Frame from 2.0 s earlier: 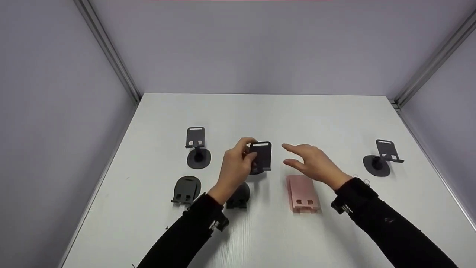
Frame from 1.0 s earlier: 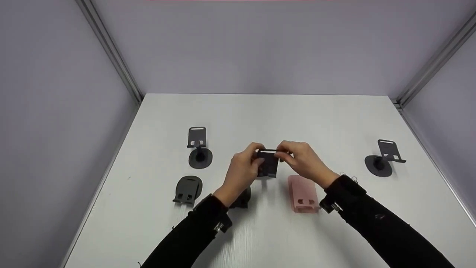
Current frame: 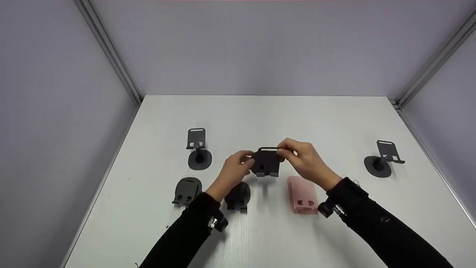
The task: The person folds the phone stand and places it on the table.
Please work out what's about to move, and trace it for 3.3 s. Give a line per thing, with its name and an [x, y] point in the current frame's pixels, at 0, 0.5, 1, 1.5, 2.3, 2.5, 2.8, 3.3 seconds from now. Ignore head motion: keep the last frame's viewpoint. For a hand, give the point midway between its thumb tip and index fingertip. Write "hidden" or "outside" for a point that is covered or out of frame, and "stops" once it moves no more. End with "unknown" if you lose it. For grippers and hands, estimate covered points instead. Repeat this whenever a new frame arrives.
dark gray folding phone stand with round base: [266, 162] [264, 164] [266, 164] [265, 169] [265, 172] stops
right hand: [276, 154] [274, 155] [275, 154] [271, 160] [270, 163] [270, 164] stops

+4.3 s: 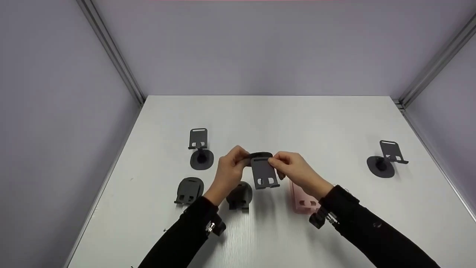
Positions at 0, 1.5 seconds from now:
right hand: [269, 165] [269, 179]

